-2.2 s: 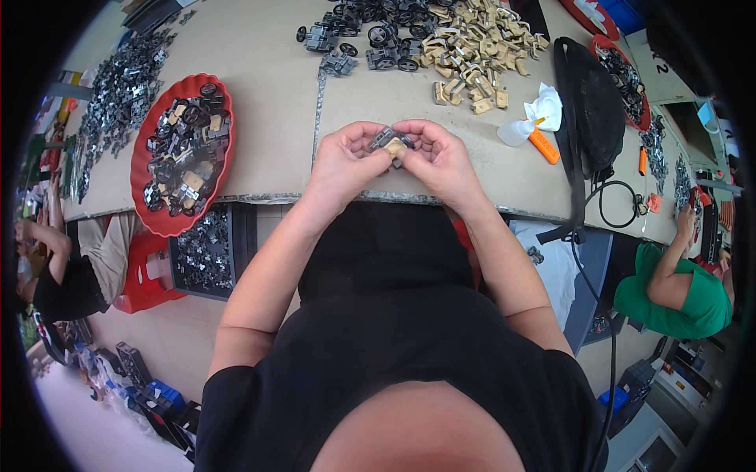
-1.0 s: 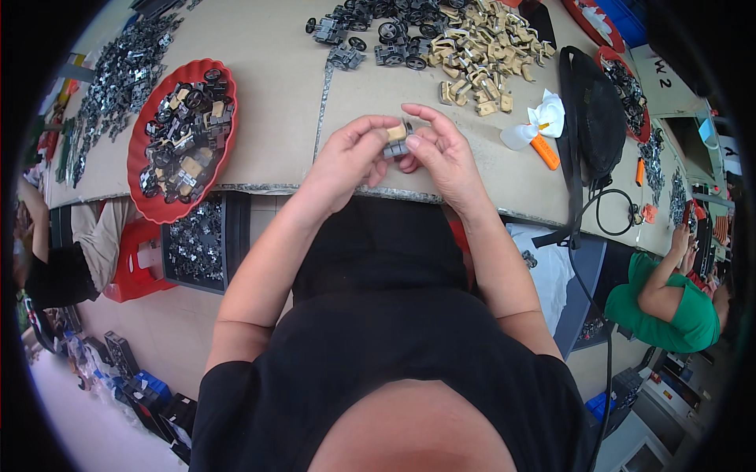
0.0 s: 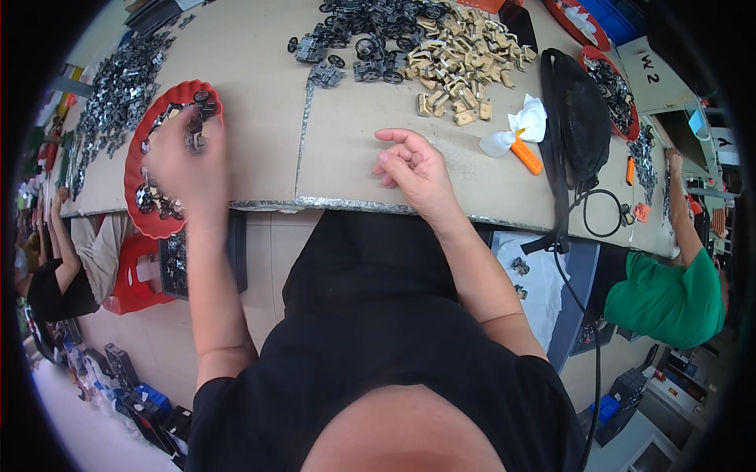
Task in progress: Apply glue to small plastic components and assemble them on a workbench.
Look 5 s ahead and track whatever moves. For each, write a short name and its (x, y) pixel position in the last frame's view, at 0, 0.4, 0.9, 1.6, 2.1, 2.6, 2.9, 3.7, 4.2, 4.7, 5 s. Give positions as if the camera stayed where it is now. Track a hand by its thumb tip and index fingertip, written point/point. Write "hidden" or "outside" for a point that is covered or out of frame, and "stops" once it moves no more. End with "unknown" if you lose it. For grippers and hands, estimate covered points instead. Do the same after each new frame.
glue bottle with yellow nozzle: (496, 144) (496, 144) (501, 140) (464, 126) (449, 140) (446, 141) (444, 143) (445, 147) (483, 129) stops
tan plastic seat piece: hidden (425, 104) (422, 109) (385, 132) (387, 138) (387, 138) (387, 139) (385, 137) (386, 136) (419, 148) (421, 153)
left hand: (215, 121)/(196, 106) (412, 111)/(427, 94) (412, 117)/(412, 106) (377, 134)/(386, 122) (378, 139)/(389, 126) unknown
right hand: (384, 156)/(378, 139) (501, 159)/(527, 155) (497, 140)/(511, 128) (477, 123)/(468, 116) (448, 137)/(451, 126) (441, 141)/(446, 129) (436, 143)/(445, 131) (433, 146)/(446, 135) (472, 133)/(491, 119) (464, 151)/(453, 135) (438, 152)/(406, 142)

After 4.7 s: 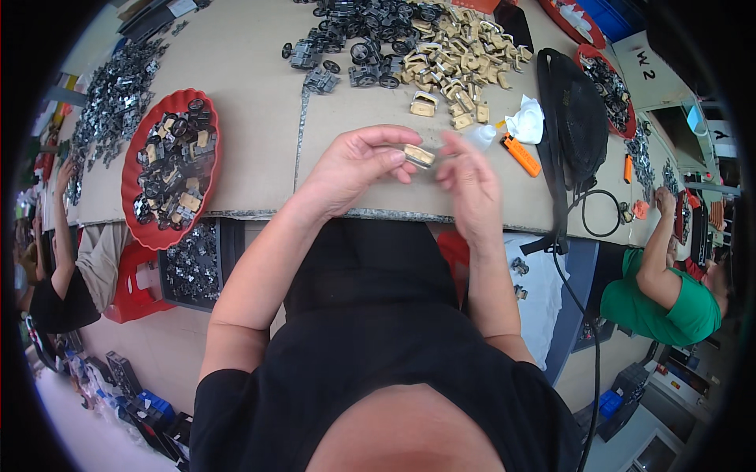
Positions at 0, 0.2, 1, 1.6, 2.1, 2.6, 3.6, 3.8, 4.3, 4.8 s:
tan plastic seat piece: (418, 155) (419, 159) (426, 160) (408, 161) (403, 160) (391, 165) (384, 163) stops
grey toy car chassis with wheels: (321, 80) (321, 80) (338, 127) (390, 159) (381, 160) (381, 164) (376, 162) stops
left hand: (404, 154)/(417, 139) (407, 156)/(422, 144) (325, 129)/(344, 114) (380, 166)/(389, 140) (373, 169)/(381, 141) (375, 174)/(383, 144) (371, 175)/(376, 144) (371, 174)/(376, 145) (372, 176)/(376, 147) (373, 180)/(370, 153)
right hand: (463, 157)/(452, 140) (437, 159)/(405, 148) (437, 169)/(424, 150) (419, 166)/(409, 150) (410, 174)/(411, 145) (405, 176)/(398, 147) (395, 175)/(394, 149) (395, 176)/(394, 149) (392, 176)/(396, 151) (388, 179)/(382, 158)

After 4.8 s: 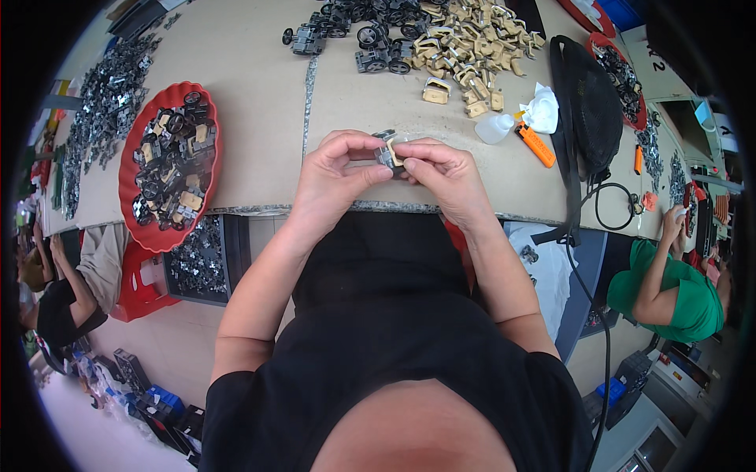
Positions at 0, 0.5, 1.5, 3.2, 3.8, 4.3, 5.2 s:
tan plastic seat piece: (395, 153) (393, 157) (389, 166) (388, 155) (385, 155) (380, 141) (388, 155)
grey toy car chassis with wheels: (387, 155) (387, 163) (387, 174) (384, 148) (383, 147) (376, 135) (383, 150)
left hand: (386, 171)/(382, 142) (385, 174)/(378, 152) (380, 181)/(380, 166) (383, 166)/(381, 133) (385, 162)/(379, 135) (381, 150)/(368, 123) (381, 156)/(374, 134)
right hand: (402, 170)/(395, 147) (393, 185)/(391, 153) (397, 187)/(397, 167) (393, 161)/(389, 132) (390, 160)/(389, 137) (391, 150)/(390, 128) (394, 157)/(389, 129)

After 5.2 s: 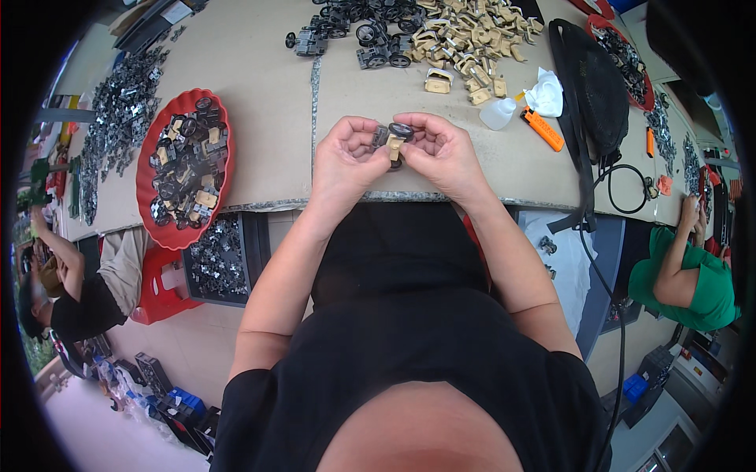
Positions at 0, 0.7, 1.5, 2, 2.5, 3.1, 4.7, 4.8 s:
glue bottle with yellow nozzle: (499, 112) (499, 112) (499, 112) (499, 112) (499, 112) (496, 111) (467, 126) (466, 126)
tan plastic seat piece: (395, 145) (375, 129) (380, 134) (146, 170) hidden hidden hidden hidden
grey toy car chassis with wheels: (390, 140) (380, 132) (382, 142) (147, 167) hidden hidden hidden hidden
tan plastic seat piece: (437, 84) (437, 84) (437, 84) (437, 84) (437, 84) (404, 105) (401, 124) (401, 124)
left hand: (388, 146)/(380, 126) (360, 129)/(382, 120) (365, 121)/(386, 129) (151, 166)/(138, 160) (388, 92)/(384, 73) (407, 113)/(417, 90) (385, 116)/(401, 110) (385, 116)/(401, 110)
right hand: (401, 147)/(394, 120) (420, 123)/(403, 113) (404, 154)/(397, 111) (405, 150)/(398, 118) (441, 148)/(448, 132) (487, 126)/(514, 102) (460, 129)/(466, 114) (460, 129)/(465, 114)

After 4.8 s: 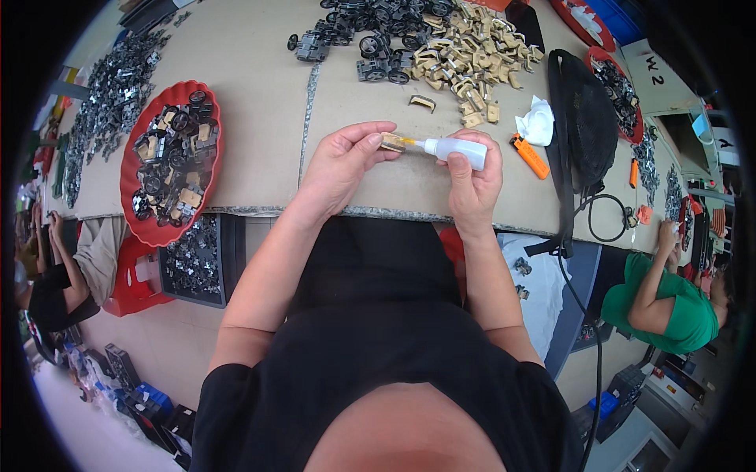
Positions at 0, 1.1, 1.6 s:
glue bottle with yellow nozzle: (457, 151) (455, 153) (485, 141)
right hand: (451, 154)/(458, 139) (442, 156)/(457, 141) (475, 143)/(486, 130)

